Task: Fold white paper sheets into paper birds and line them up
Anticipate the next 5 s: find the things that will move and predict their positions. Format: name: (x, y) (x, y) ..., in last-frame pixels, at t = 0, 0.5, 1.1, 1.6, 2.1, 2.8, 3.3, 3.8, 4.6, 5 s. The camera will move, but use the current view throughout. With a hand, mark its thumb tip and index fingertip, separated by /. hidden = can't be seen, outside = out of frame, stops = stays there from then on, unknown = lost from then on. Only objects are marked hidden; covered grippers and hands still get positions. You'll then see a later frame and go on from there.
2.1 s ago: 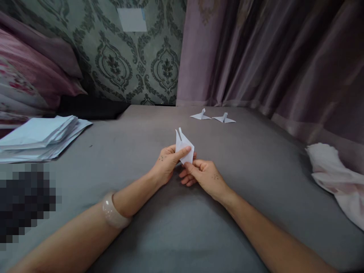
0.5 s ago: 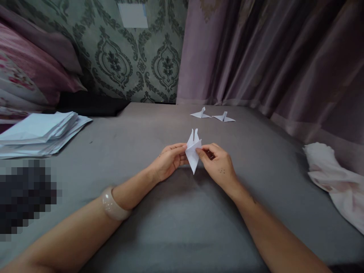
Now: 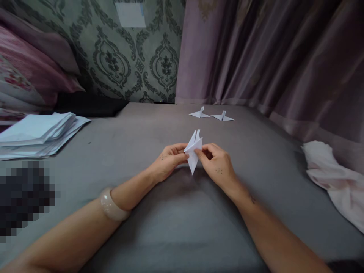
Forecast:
white folded paper bird: (193, 152) (192, 150) (188, 150) (189, 151) (190, 152) (193, 151) (189, 149) (191, 145) (194, 150) (194, 148)
left hand: (193, 156)/(197, 148) (193, 148)/(196, 147) (192, 147)/(193, 148) (193, 150)/(194, 150) (192, 150)/(192, 150) (180, 134)/(194, 149) (190, 148)/(190, 149) (190, 149)/(192, 148) (179, 133)/(188, 150) (195, 154)/(191, 151)
right hand: (197, 150)/(197, 153) (195, 149)/(200, 146) (198, 145)/(198, 142) (194, 152)/(197, 144) (194, 151)/(199, 144) (198, 149)/(201, 144) (191, 157)/(194, 150) (198, 151)/(194, 144) (196, 152)/(197, 148) (195, 152)/(194, 150)

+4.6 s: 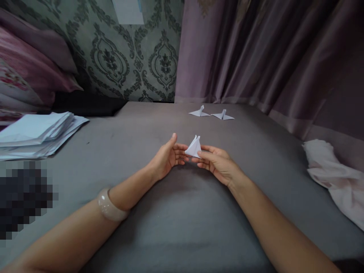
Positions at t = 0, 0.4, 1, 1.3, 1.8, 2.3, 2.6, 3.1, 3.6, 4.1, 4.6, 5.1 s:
white folded paper bird: (194, 149) (194, 147) (188, 151) (188, 151) (190, 154) (189, 161) stops
left hand: (178, 133)/(188, 150) (195, 154)/(190, 150) (184, 157)/(186, 159) (182, 158)/(185, 154) (186, 151)/(188, 151) (189, 153)/(189, 154) (187, 159)/(186, 160) (188, 158)/(184, 164) (192, 155)/(190, 154) (193, 153)/(191, 157) stops
right hand: (196, 152)/(197, 147) (194, 152)/(194, 149) (193, 155)/(189, 150) (193, 151)/(190, 151) (195, 148)/(190, 153) (191, 160)/(188, 153) (191, 161)/(189, 152) (193, 161)/(190, 145) (191, 161)/(191, 143) (193, 154)/(195, 139) (193, 152)/(193, 139) (192, 147)/(194, 138)

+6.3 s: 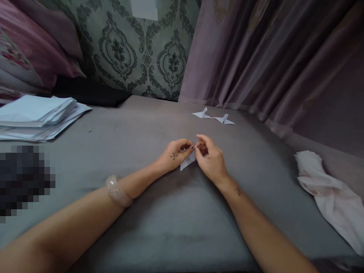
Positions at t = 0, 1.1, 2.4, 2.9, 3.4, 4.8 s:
right hand: (198, 149)/(197, 136) (197, 150)/(199, 136) (198, 149)/(200, 137) (197, 148)/(202, 135) (197, 148)/(202, 136) (197, 147)/(200, 145)

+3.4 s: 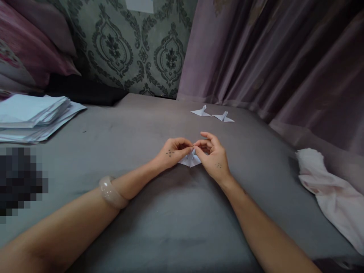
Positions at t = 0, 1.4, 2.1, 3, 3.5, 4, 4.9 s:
white folded paper bird: (191, 158) (186, 157) (186, 158) (185, 157) (185, 158) (184, 157) (188, 151)
left hand: (194, 149)/(194, 150) (195, 150)/(195, 150) (194, 150)/(195, 150) (194, 150)/(193, 150) (194, 148)/(193, 149) (194, 147)/(191, 148) (188, 149)/(182, 141)
right hand: (195, 148)/(200, 134) (196, 147)/(198, 144) (195, 147)/(198, 144) (193, 148)/(198, 144) (194, 148)/(197, 146) (195, 150)/(194, 142) (190, 161)/(190, 145)

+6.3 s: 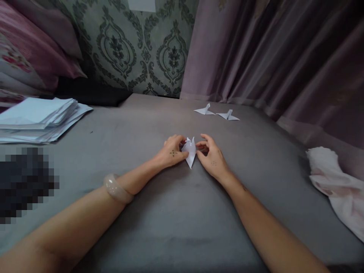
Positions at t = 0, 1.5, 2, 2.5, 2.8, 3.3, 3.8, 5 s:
left hand: (187, 153)/(187, 144) (191, 149)/(190, 149) (191, 149)/(191, 150) (191, 149)/(190, 152) (193, 149)/(192, 152) stops
right hand: (198, 152)/(199, 135) (199, 152)/(199, 138) (198, 152)/(196, 139) (193, 141)/(195, 138) (196, 143)/(197, 139) (195, 146)/(199, 143) (195, 147)/(199, 143) (197, 148)/(200, 147)

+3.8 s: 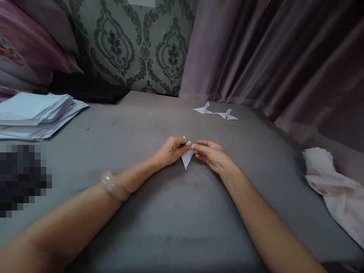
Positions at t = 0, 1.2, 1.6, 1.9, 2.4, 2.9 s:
white folded paper bird: (187, 154) (188, 154) (186, 153) (175, 139) (169, 136) (174, 115)
left hand: (193, 147)/(190, 152) (192, 148)/(192, 152) (188, 143)/(186, 148) (173, 129)/(173, 135) (169, 140)/(161, 137) (171, 117)/(168, 118)
right hand: (193, 146)/(198, 142) (196, 147)/(199, 146) (200, 144)/(202, 144) stops

